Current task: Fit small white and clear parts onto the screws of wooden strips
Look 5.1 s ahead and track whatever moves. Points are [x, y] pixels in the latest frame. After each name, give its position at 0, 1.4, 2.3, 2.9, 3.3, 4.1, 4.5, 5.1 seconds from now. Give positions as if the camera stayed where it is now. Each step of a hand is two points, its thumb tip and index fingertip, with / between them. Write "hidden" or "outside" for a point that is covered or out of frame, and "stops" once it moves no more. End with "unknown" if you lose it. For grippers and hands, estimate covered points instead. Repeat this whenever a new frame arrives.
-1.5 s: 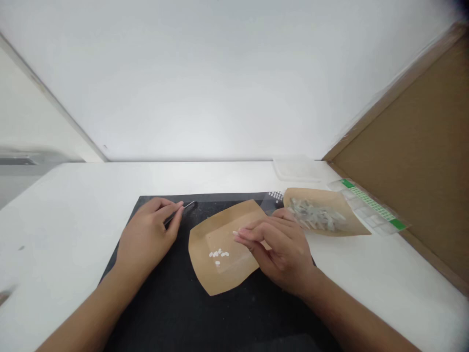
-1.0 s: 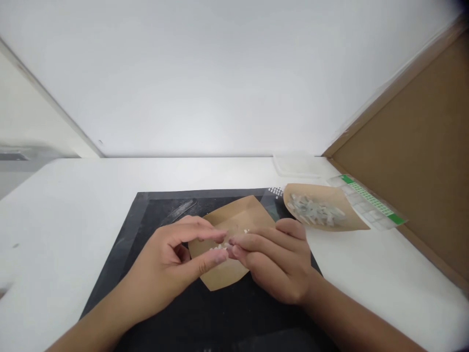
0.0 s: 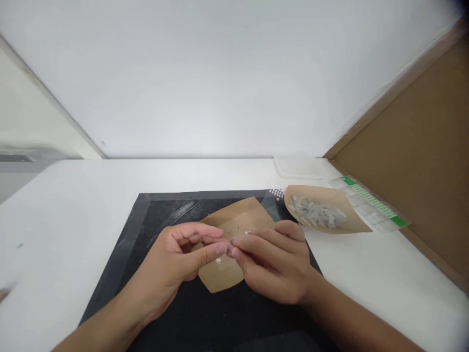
small clear nail tip: [229, 246] [224, 252] [225, 254] [229, 249] [230, 248] [233, 257] [235, 258] [247, 247]
left hand: [225, 243]/[221, 235] [217, 244]/[223, 253] [208, 225]/[205, 227] [216, 247]/[227, 248] [217, 248]/[228, 245] [218, 252]/[228, 263] [224, 254]/[228, 273] [220, 247]/[227, 259]
right hand: [240, 244]/[252, 270] [234, 251]/[248, 271] [235, 250]/[245, 267] [237, 247]/[246, 262] [239, 247]/[244, 261] [237, 256]/[250, 265] [238, 260]/[249, 261] [250, 245]/[264, 247]

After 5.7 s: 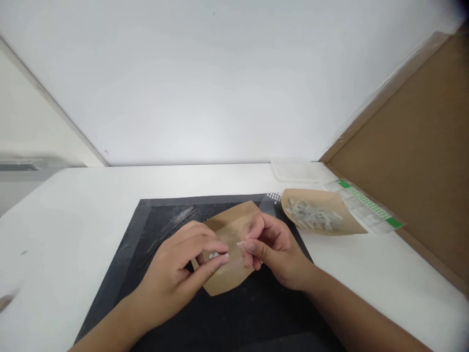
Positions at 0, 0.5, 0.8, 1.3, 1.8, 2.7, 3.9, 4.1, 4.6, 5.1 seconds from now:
small clear nail tip: [241, 244] [234, 254] [233, 255] [229, 258] [229, 258] [234, 241] [243, 229] [239, 233] [238, 236] [238, 238]
left hand: [221, 255]/[229, 251] [223, 258]/[234, 255] [220, 254]/[229, 260] [215, 257]/[226, 271] [212, 260]/[223, 260] [217, 264]/[210, 272] [194, 219]/[195, 218] [179, 210]/[186, 202] [187, 216]/[195, 212] [183, 214]/[188, 196]
right hand: [243, 245]/[257, 244] [236, 255]/[248, 256] [235, 256]/[246, 258] [233, 262]/[245, 268] [231, 257]/[248, 269] [237, 248]/[245, 253] [246, 231]/[245, 230] [243, 235]/[242, 233] [245, 227]/[243, 219] [239, 237]/[241, 233]

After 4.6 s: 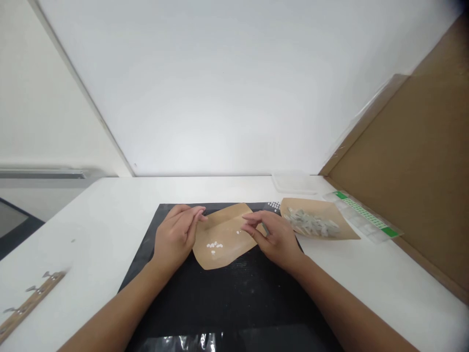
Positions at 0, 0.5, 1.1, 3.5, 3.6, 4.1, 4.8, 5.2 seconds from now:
brown paper tray with small white pieces: [227, 236] [227, 236] [227, 236] [228, 236] [228, 237] [231, 215] [227, 211] [227, 211]
wooden strip with metal screws: [29, 304] [29, 304] [29, 304] [139, 298] [190, 322] [235, 256] [233, 263] [233, 263]
left hand: [200, 214]/[206, 212] [196, 214]/[200, 200] [195, 214]/[202, 205] [140, 327]/[155, 302] [181, 330]/[196, 308] [239, 261]/[242, 252] [229, 268]/[233, 239] [217, 274]/[219, 260]
right hand: [245, 226]/[244, 219] [241, 233]/[242, 231] [248, 228]/[238, 225] [260, 222]/[253, 223] [263, 218]/[258, 220] [269, 216]/[264, 217] [247, 234]/[246, 231] [247, 237]/[247, 234]

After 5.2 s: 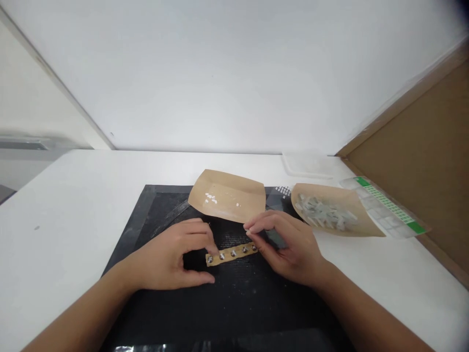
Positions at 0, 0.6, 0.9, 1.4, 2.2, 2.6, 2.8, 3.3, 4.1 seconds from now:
small clear nail tip: [248, 232] [247, 232] [246, 234] [226, 251] [216, 258] [216, 258] [216, 257] [216, 257] [218, 253]
left hand: [215, 276]/[217, 258] [214, 258]/[217, 260] [217, 257]/[218, 260] [219, 260]/[217, 259] [216, 259]/[211, 247] [215, 259]/[211, 246] [216, 258]/[211, 248] [217, 257]/[208, 251] [216, 254]/[214, 254]
right hand: [254, 235]/[254, 233] [253, 235]/[252, 234] [252, 237]/[250, 235] [235, 257]/[237, 265] [220, 261]/[222, 267] [220, 261]/[222, 266] [221, 261]/[222, 264] [220, 263]/[223, 266] [220, 264]/[228, 271]

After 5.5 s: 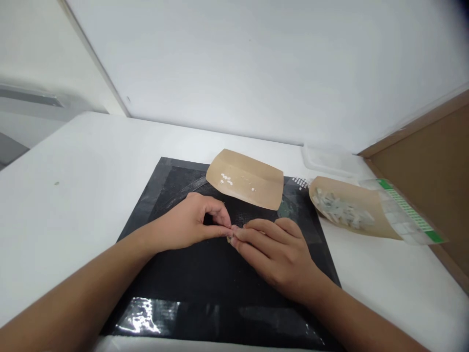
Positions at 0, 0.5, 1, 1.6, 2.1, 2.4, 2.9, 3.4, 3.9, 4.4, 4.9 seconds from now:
small clear nail tip: [234, 230] [234, 234] [235, 233] [236, 231] [255, 221] [247, 231] [246, 230] [243, 230] stops
left hand: [231, 233]/[229, 231] [233, 242]/[230, 234] [235, 237]/[234, 226] [235, 238]/[232, 226] [233, 241]/[235, 235] [235, 241]/[240, 231] [241, 238]/[244, 232] [238, 234]/[240, 231] stops
right hand: [240, 242]/[239, 245] [238, 239]/[240, 241] [238, 240]/[240, 240] [243, 235]/[245, 236] [262, 226]/[265, 228] [256, 236]/[258, 240] [254, 236]/[259, 243] [255, 242]/[251, 247] [250, 243]/[253, 253] [253, 239]/[254, 245] [251, 243]/[251, 240]

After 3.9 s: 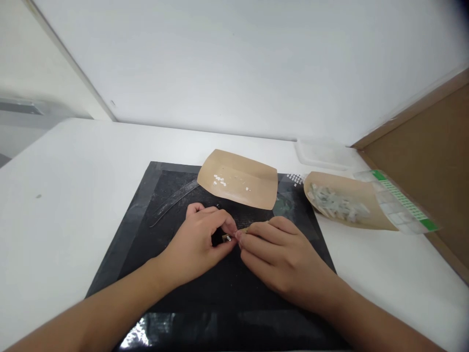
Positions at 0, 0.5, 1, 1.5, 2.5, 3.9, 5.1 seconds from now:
left hand: [230, 236]/[233, 236] [231, 236]/[234, 235] [231, 237]/[233, 235] [232, 237]/[240, 238] [230, 236]/[234, 239] [235, 235]/[232, 250] [234, 237]/[240, 236]
right hand: [244, 246]/[249, 257] [247, 242]/[249, 248] [246, 246]/[245, 243] [263, 225]/[249, 226] [242, 248]/[244, 255] [258, 246]/[279, 252] [268, 222]/[279, 230]

